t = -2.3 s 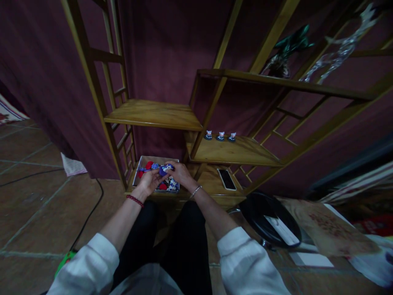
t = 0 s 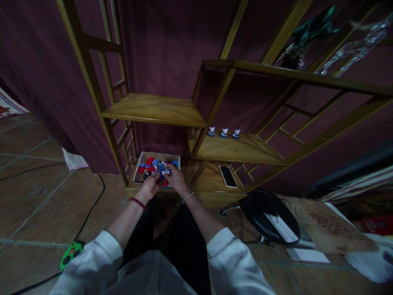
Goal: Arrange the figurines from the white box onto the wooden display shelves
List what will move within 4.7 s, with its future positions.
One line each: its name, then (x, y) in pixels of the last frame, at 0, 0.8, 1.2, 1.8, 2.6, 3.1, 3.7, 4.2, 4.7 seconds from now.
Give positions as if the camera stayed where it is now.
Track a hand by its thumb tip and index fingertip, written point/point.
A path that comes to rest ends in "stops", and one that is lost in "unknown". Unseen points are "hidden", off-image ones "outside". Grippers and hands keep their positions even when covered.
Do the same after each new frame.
blue and white figurine with round blue base: (164, 172) (162, 180) (161, 178) (161, 176) (158, 175) (156, 174) stops
left hand: (160, 174)/(161, 173) (157, 181)/(157, 179) (158, 180)/(158, 174) (157, 178)/(156, 176) (156, 180)/(155, 176) (157, 181)/(156, 176) (156, 180)/(155, 174) (155, 179)/(153, 176) (155, 178)/(152, 177)
right hand: (165, 174)/(163, 168) (163, 180)/(161, 176) (163, 177)/(160, 173) (163, 175)/(160, 171) (161, 175)/(158, 173) (159, 176)/(156, 174) (157, 176)/(155, 174) (157, 174)/(154, 173) (157, 176)/(156, 175)

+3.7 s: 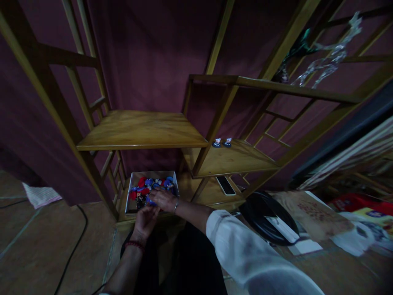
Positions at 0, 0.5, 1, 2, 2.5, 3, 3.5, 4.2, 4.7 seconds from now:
blue and white figurine with round blue base: (150, 199) (148, 199) (150, 201) (156, 207) (156, 199) (157, 196) (163, 197) (188, 198) (212, 194)
left hand: (153, 209)/(150, 202) (151, 209)/(148, 205) (151, 207)/(148, 207) (153, 212)/(153, 209) (153, 205)/(153, 201) (158, 201)/(156, 195) (165, 201)/(161, 194) (189, 207)/(185, 196) (216, 203)/(212, 192)
right hand: (154, 204)/(151, 201) (153, 200)/(149, 200) (153, 204)/(152, 202) (161, 207)/(155, 201) (159, 201)/(152, 191) (161, 198)/(156, 190) (165, 199)/(161, 188) (190, 209)/(188, 189) (214, 205)/(212, 185)

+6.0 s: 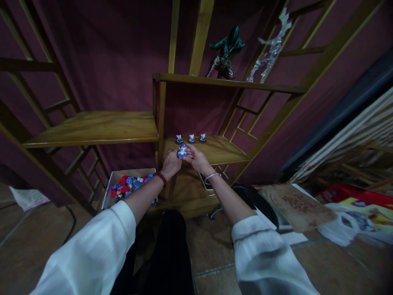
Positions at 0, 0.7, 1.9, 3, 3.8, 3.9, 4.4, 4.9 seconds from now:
blue and white figurine with round blue base: (182, 152) (182, 150) (182, 149) (181, 149) (179, 148) (177, 148) (173, 148) (174, 147)
left hand: (180, 157)/(181, 156) (180, 155)/(180, 153) (187, 164)/(184, 159) (187, 163)/(183, 159) (186, 163)/(183, 163) (185, 163)/(183, 163) (183, 163)/(182, 160) (183, 163)/(181, 159)
right hand: (183, 159)/(184, 144) (182, 156)/(182, 144) (181, 153)/(180, 147) (181, 153)/(180, 148) (178, 151)/(177, 145) (176, 150)/(175, 144) (172, 149)/(172, 143) (173, 149)/(172, 143)

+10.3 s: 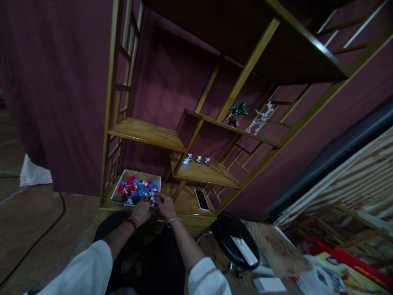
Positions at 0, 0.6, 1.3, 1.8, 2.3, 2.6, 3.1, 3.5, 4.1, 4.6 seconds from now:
left hand: (146, 208)/(152, 205) (134, 202)/(135, 200) (131, 200)/(132, 199) (132, 198)/(135, 196) (135, 199)/(140, 196) (136, 199)/(139, 193) (137, 199)/(138, 191) (131, 195)/(133, 194) (123, 195)/(125, 192) (126, 195)/(126, 192)
right hand: (157, 198)/(153, 195) (148, 196)/(145, 193) (143, 198)/(140, 194) (139, 196)/(137, 190) (138, 199)/(137, 188) (140, 196)/(138, 189) (141, 194)/(137, 190) (141, 197)/(138, 190) (140, 201)/(137, 198) (139, 201)/(137, 197)

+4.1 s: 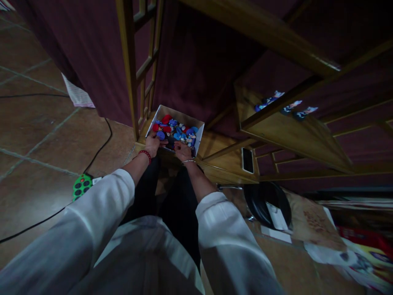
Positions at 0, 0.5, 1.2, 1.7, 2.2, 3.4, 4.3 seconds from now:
right hand: (177, 147)/(174, 143) (176, 148)/(174, 142) (177, 147)/(177, 138) (187, 146)/(184, 143) (184, 144)/(183, 141) (185, 146)/(183, 139) (164, 144)/(164, 139)

